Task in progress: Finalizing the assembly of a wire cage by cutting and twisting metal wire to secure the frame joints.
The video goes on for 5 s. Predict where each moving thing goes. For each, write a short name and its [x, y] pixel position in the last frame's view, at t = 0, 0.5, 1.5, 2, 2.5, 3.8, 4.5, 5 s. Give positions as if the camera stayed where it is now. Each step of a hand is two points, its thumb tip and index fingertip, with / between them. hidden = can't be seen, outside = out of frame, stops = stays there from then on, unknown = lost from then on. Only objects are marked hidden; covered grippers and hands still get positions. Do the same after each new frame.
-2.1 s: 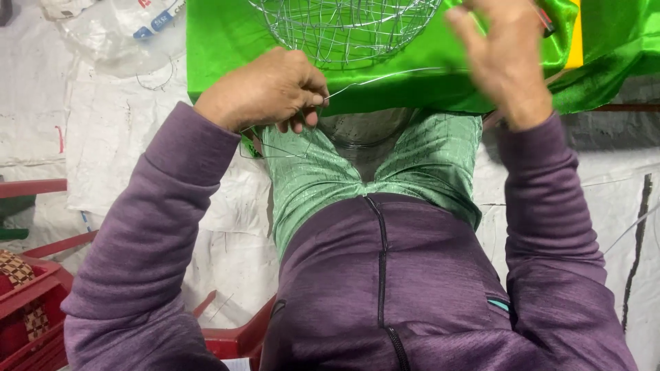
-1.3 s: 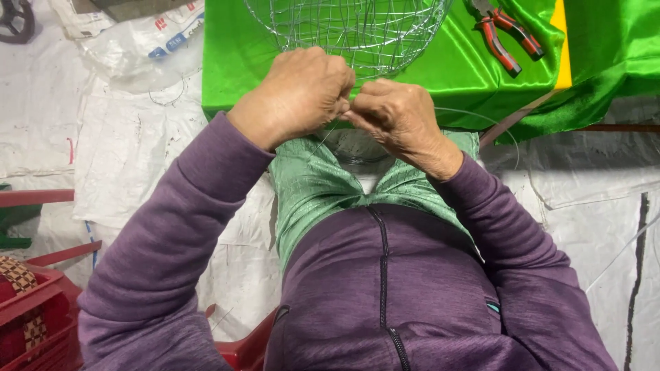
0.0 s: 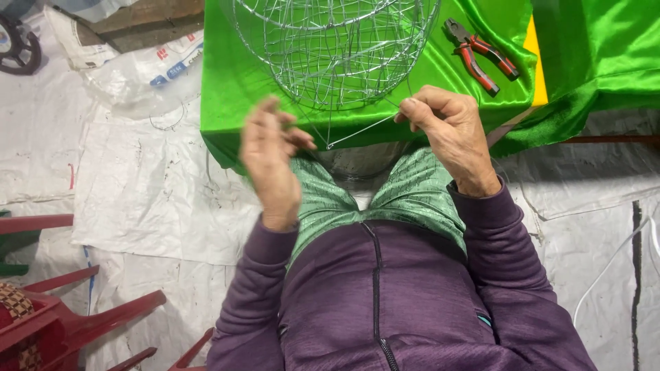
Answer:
bent wire frame piece: [342, 108] [338, 100] [325, 102] [307, 96] [303, 95] [294, 103] [307, 117] [319, 113]
left hand: [281, 116]/[280, 96] [386, 118]/[380, 103] [380, 119]/[375, 109] [363, 112]/[358, 104] [357, 113]/[352, 103] [349, 116]/[342, 105] [346, 129]/[331, 107] [298, 142]/[302, 136]
right hand: [399, 100]/[401, 126] [389, 103]/[392, 132] [383, 112]/[381, 126] [377, 120]/[369, 116] [375, 123]/[366, 117] [372, 123]/[360, 119] [360, 119]/[354, 117] [367, 105]/[367, 118]

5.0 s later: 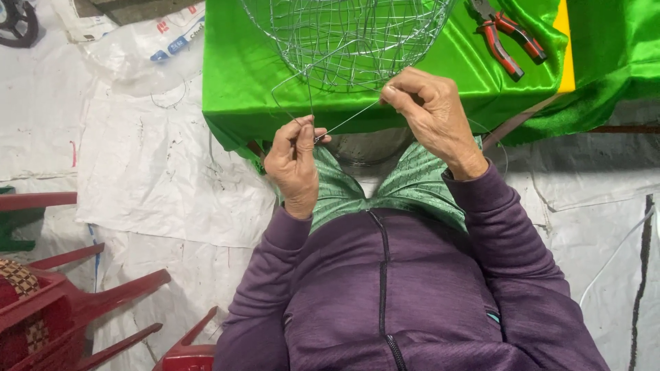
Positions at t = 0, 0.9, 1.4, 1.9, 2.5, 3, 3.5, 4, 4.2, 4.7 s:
bent wire frame piece: [328, 95] [333, 116] [333, 117] [333, 117] [331, 122] stops
left hand: [305, 126]/[309, 119] [296, 97]/[308, 99] [313, 94]/[326, 110] [316, 90]/[336, 83] [312, 87]/[338, 88] [316, 92]/[340, 91] [320, 96]/[342, 95] [312, 94]/[336, 96] [311, 92]/[335, 96] [318, 98]/[341, 105]
right hand: [381, 87]/[379, 101] [379, 97]/[377, 107] [371, 105]/[374, 114] [366, 110]/[371, 112] [365, 105]/[373, 107] stops

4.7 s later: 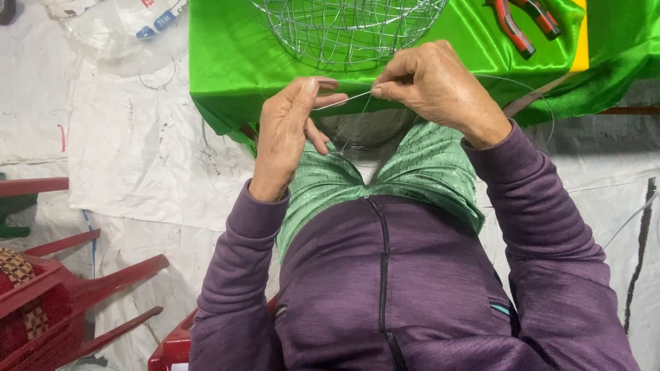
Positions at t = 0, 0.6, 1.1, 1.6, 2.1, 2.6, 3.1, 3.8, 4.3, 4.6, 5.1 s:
bent wire frame piece: [332, 109] [346, 111] [374, 88] [413, 118] [406, 148] [385, 159] [378, 168] [373, 162] [371, 164] [370, 161] [408, 132]
left hand: [314, 82]/[339, 89] [328, 93]/[347, 85] [391, 108]/[383, 79] [396, 121]/[397, 88] [403, 100]/[391, 109] [394, 120]/[362, 136] [391, 135]/[356, 145] [386, 128]/[355, 144] [392, 136]/[356, 145] [395, 132]/[356, 137] [395, 159]/[382, 113]
right hand: [370, 91]/[376, 91] [376, 78]/[381, 82] [391, 35]/[390, 48] [417, 48]/[412, 47] [400, 72]/[398, 73] [399, 97]/[388, 91] [400, 117]/[391, 97] [371, 132]/[392, 109] [387, 122]/[398, 120] [391, 110]/[395, 111] [411, 63]/[413, 72]

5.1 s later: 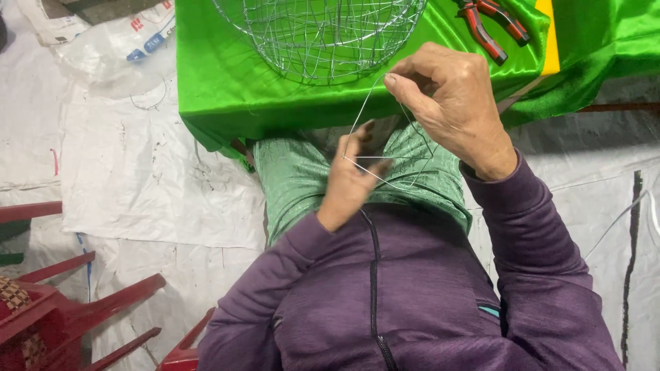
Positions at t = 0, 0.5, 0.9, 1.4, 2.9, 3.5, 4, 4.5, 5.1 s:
bent wire frame piece: [390, 139] [382, 110] [383, 104] [401, 127] [391, 172] [379, 154] [371, 155] [366, 156] [348, 167]
red and black pliers: [485, 15] [485, 15] [485, 15] [485, 15] [485, 15] [485, 15] [486, 3] [517, 18] [390, 169]
left hand: [382, 165]/[367, 121] [414, 127]/[410, 81] [414, 123]/[421, 92] [384, 171]/[367, 94] [379, 147]/[371, 124] [362, 133]/[359, 113] [346, 124]/[342, 114] [341, 123]/[336, 118] [319, 134]/[314, 123]
right hand: [387, 73]/[390, 81] [407, 50]/[406, 58] [414, 52]/[411, 55] [420, 61]/[417, 64] [383, 126]/[380, 127] [477, 36]/outside [486, 16]/outside [490, 36]/[497, 21] [391, 194]/[380, 177]

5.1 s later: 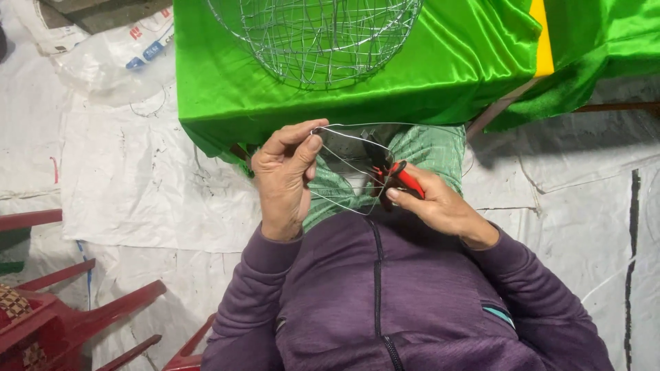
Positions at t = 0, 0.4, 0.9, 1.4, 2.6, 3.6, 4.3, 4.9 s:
bent wire frame piece: [349, 170] [353, 169] [354, 170] [336, 170] [365, 177] [366, 123] [364, 114] [344, 114]
red and black pliers: [390, 171] [369, 163] [376, 161] [385, 175] [368, 128] [362, 84] [365, 49] [439, 32]
left hand: [319, 137]/[314, 127] [326, 137]/[320, 127] [327, 139]/[322, 131] [316, 137]/[312, 128] [381, 153]/[375, 144] [394, 136]/[384, 101] [383, 95]/[382, 66] [345, 107]/[347, 92]
right hand: [391, 196]/[380, 179] [376, 184]/[366, 169] [384, 181]/[373, 164] [405, 190]/[397, 185] [375, 160]/[381, 125] [376, 101]/[389, 62] [373, 74]/[389, 24] [453, 60]/[446, 22]

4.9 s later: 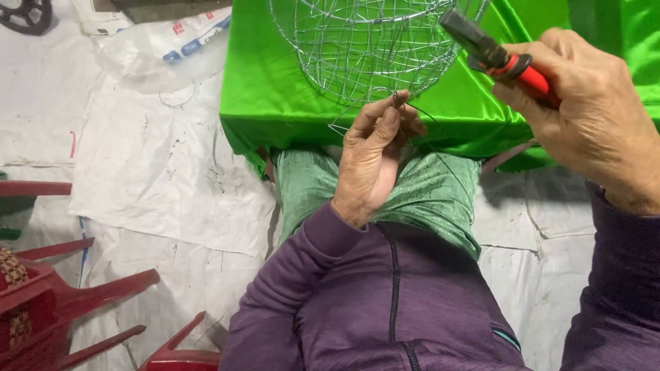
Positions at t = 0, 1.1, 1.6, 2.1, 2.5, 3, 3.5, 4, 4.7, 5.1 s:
bent wire frame piece: [390, 124] [374, 132] [380, 132] [394, 130] [406, 120] [405, 117] [407, 137] [388, 154] [375, 161] [377, 161]
red and black pliers: [500, 62] [465, 102] [465, 112] [454, 99] [563, 42] [513, 60] [520, 69] stops
left hand: [392, 118]/[397, 105] [397, 126]/[395, 111] [398, 131]/[395, 120] [389, 119]/[392, 109] [379, 109]/[389, 94] [374, 105]/[384, 95] [363, 131]/[361, 117] [338, 135]/[332, 105] [339, 145]/[345, 121] [347, 148]/[356, 135]
right hand: [496, 91]/[495, 57] [477, 110]/[486, 63] [482, 106]/[499, 76] [460, 111]/[460, 66] [550, 44]/[563, 48] [500, 81]/[509, 64] [442, 142]/[436, 132] [422, 151]/[416, 146] [413, 155]/[402, 153] [412, 158]/[403, 153]

